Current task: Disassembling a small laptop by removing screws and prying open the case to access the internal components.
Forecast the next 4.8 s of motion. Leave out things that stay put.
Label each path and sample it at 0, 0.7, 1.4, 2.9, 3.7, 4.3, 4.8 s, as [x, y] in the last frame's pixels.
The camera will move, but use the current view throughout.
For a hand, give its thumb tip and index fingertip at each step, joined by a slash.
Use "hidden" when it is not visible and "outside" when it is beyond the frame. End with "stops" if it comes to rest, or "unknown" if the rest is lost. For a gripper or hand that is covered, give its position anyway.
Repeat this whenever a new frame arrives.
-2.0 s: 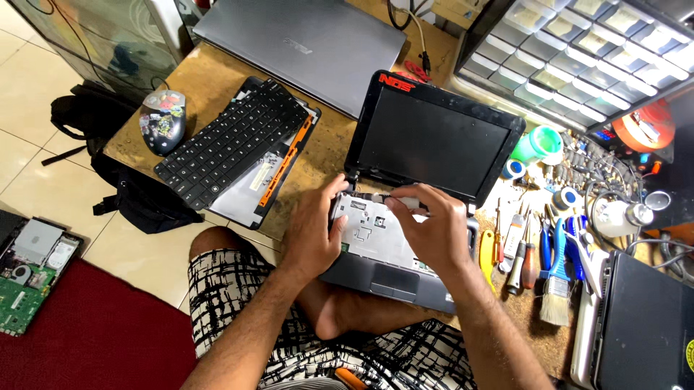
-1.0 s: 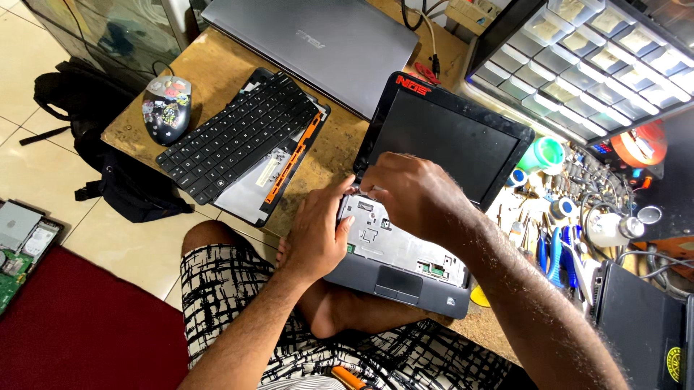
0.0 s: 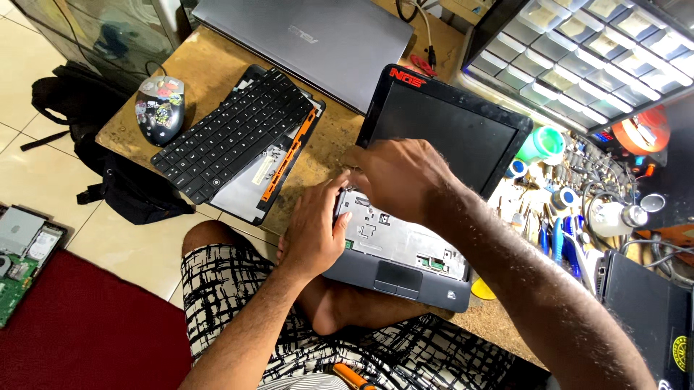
silver screwdriver with black end: [354, 173] [362, 174] [365, 180] [425, 234] [514, 235] [520, 230] [486, 218]
left hand: [348, 210]/[348, 171] [347, 211]/[344, 171] [350, 204]/[342, 176] [267, 182]/[271, 167] [389, 241]/[386, 197] stops
right hand: [351, 179]/[359, 173] [365, 178]/[355, 172] [369, 188]/[368, 180] [432, 245]/[441, 239] [503, 229]/[541, 226] [502, 229]/[528, 223] [478, 220]/[478, 216]

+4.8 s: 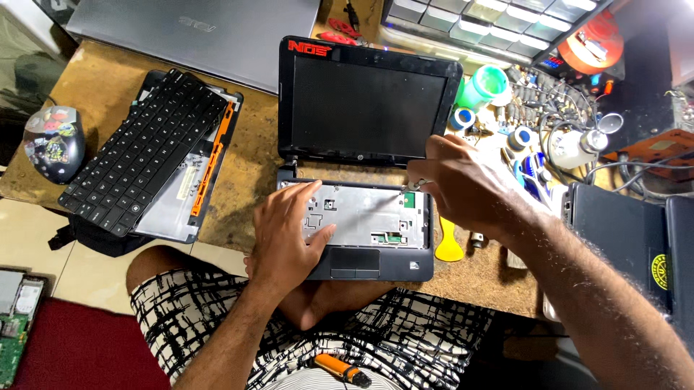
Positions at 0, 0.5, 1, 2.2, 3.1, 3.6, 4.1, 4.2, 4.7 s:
silver screwdriver with black end: [423, 182] [419, 178] [423, 178] [429, 178] [397, 213] [382, 219] [421, 216] [432, 213] [469, 208]
left hand: [330, 224]/[318, 181] [330, 225]/[318, 181] [330, 225]/[319, 183] [330, 225]/[319, 184] [280, 213]/[292, 225] [181, 197]/[180, 187] [330, 215]/[327, 194] [373, 230]/[371, 198] [375, 239]/[375, 202]
right hand: [415, 186]/[416, 181] [429, 180]/[412, 171] [421, 193]/[415, 174] [424, 189]/[417, 180] [401, 217]/[408, 211] [397, 229]/[403, 222] [422, 226]/[438, 224] [440, 215]/[447, 218] [451, 207]/[480, 201]

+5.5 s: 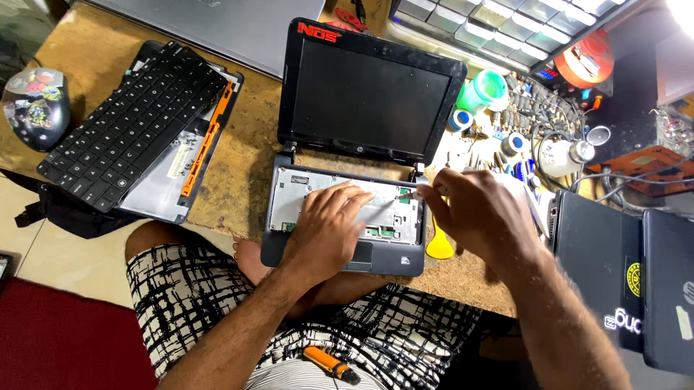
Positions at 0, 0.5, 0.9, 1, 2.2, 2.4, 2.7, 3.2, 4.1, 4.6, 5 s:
silver screwdriver with black end: [437, 190] [422, 192] [428, 186] [428, 187] [394, 213] [391, 216] [385, 217] [401, 208] [454, 172] [451, 180] [449, 188]
left hand: [364, 224]/[371, 196] [361, 214]/[368, 189] [360, 216]/[370, 191] [361, 216]/[370, 190] [323, 195]/[313, 196] [230, 164]/[225, 164] [176, 174]/[170, 173] [301, 236]/[281, 204] [336, 276]/[321, 218] [332, 277]/[308, 216] [314, 274]/[292, 228]
right hand: [427, 194]/[435, 199] [418, 191]/[416, 189] [433, 187]/[411, 178] [423, 200]/[415, 181] [407, 221]/[410, 218] [403, 224]/[409, 222] [397, 225]/[405, 224] [402, 228]/[414, 233] [444, 176]/[450, 170] [424, 183]/[431, 166] [405, 185]/[425, 157]

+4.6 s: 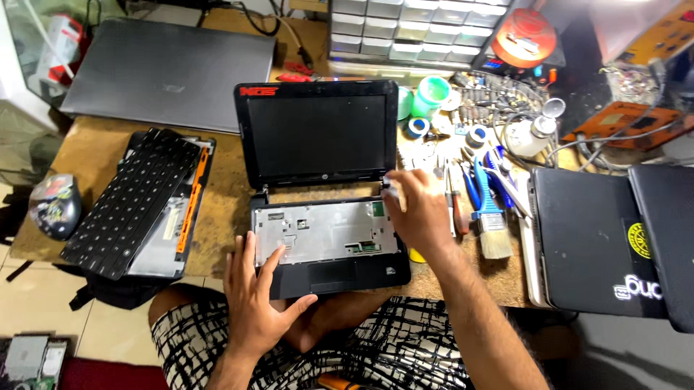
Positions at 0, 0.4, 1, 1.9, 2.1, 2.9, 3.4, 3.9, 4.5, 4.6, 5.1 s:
small black laptop with red NOS sticker: [325, 186] [324, 185] [318, 203] [281, 255] [277, 261] [279, 264] [284, 263] [283, 260] [291, 253] [287, 255] [285, 254]
laptop top cover with touchpad and metal plate: [330, 245] [327, 242] [312, 272] [288, 302] [272, 309] [267, 313] [287, 307] [297, 308] [305, 289] [306, 287] [292, 298]
left hand: [316, 298]/[281, 246] [299, 298]/[270, 259] [267, 314]/[222, 288] [197, 328]/[206, 302] [181, 339]/[212, 304] [191, 344]/[184, 321] [211, 346]/[167, 317] [210, 332]/[187, 313] [210, 323]/[205, 296] [205, 323]/[200, 290] [209, 330]/[225, 302]
right hand: [386, 193]/[389, 175] [367, 198]/[373, 169] [394, 137]/[396, 130] [336, 271]/[318, 246] [263, 346]/[255, 303] [231, 354]/[233, 316] [224, 363]/[209, 336] [245, 349]/[214, 338] [331, 310]/[249, 289] [321, 308]/[250, 291] [331, 353]/[318, 308]

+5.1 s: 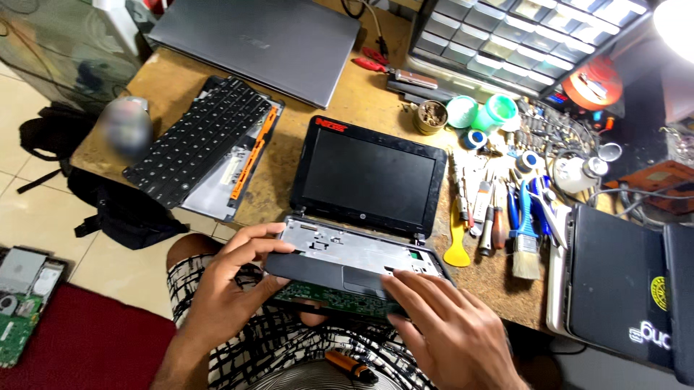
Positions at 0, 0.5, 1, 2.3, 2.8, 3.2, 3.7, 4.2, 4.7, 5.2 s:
laptop top cover with touchpad and metal plate: [360, 261] [379, 250] [382, 260] [373, 257] [369, 264] [391, 198] [194, 99] [204, 149] [213, 140] [210, 146]
left hand: [284, 271]/[294, 250] [303, 244]/[319, 232] [304, 248]/[327, 256] [343, 290]/[383, 255] [411, 307]/[412, 284] [407, 201]/[416, 172] [114, 26]/[121, 16] [169, 110]/[164, 99] [179, 104]/[166, 86] [201, 109]/[188, 94]
right hand: [390, 319]/[385, 276] [401, 314]/[406, 313] [399, 323]/[401, 325] [396, 311]/[399, 314] [406, 312]/[403, 328] [390, 318]/[395, 327] [394, 318]/[395, 316] stops

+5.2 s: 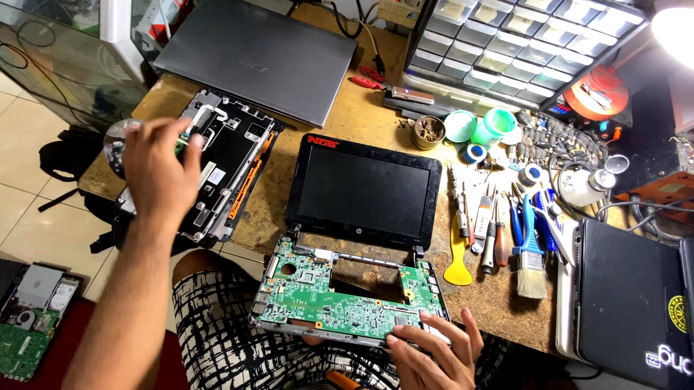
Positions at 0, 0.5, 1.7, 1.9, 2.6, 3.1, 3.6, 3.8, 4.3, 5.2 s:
small black laptop with red NOS sticker: [358, 238] [358, 239] [364, 209] [364, 205] [364, 202] [371, 186] [372, 187] [372, 185] [367, 186] [366, 186]
silver screwdriver with black end: [460, 206] [460, 206] [460, 206] [460, 206] [470, 191] [398, 247] [372, 262] [362, 278] [340, 285] [310, 284]
left hand: [198, 134]/[186, 120] [193, 231]/[182, 203] [299, 157]/[305, 143] [299, 156]/[301, 139] [293, 158]/[294, 138] [308, 154]/[303, 129] [308, 288]/[297, 259] [307, 282]/[298, 253] [304, 281]/[310, 264] [305, 282]/[310, 266]
right hand: [390, 343]/[386, 341] [394, 343]/[389, 345] [384, 318]/[385, 320] [375, 318]/[378, 310] [465, 189]/[467, 181] [398, 267]/[403, 246] [380, 277]/[385, 265] [372, 291]/[375, 281] [346, 294]/[352, 289] [307, 295]/[333, 288]

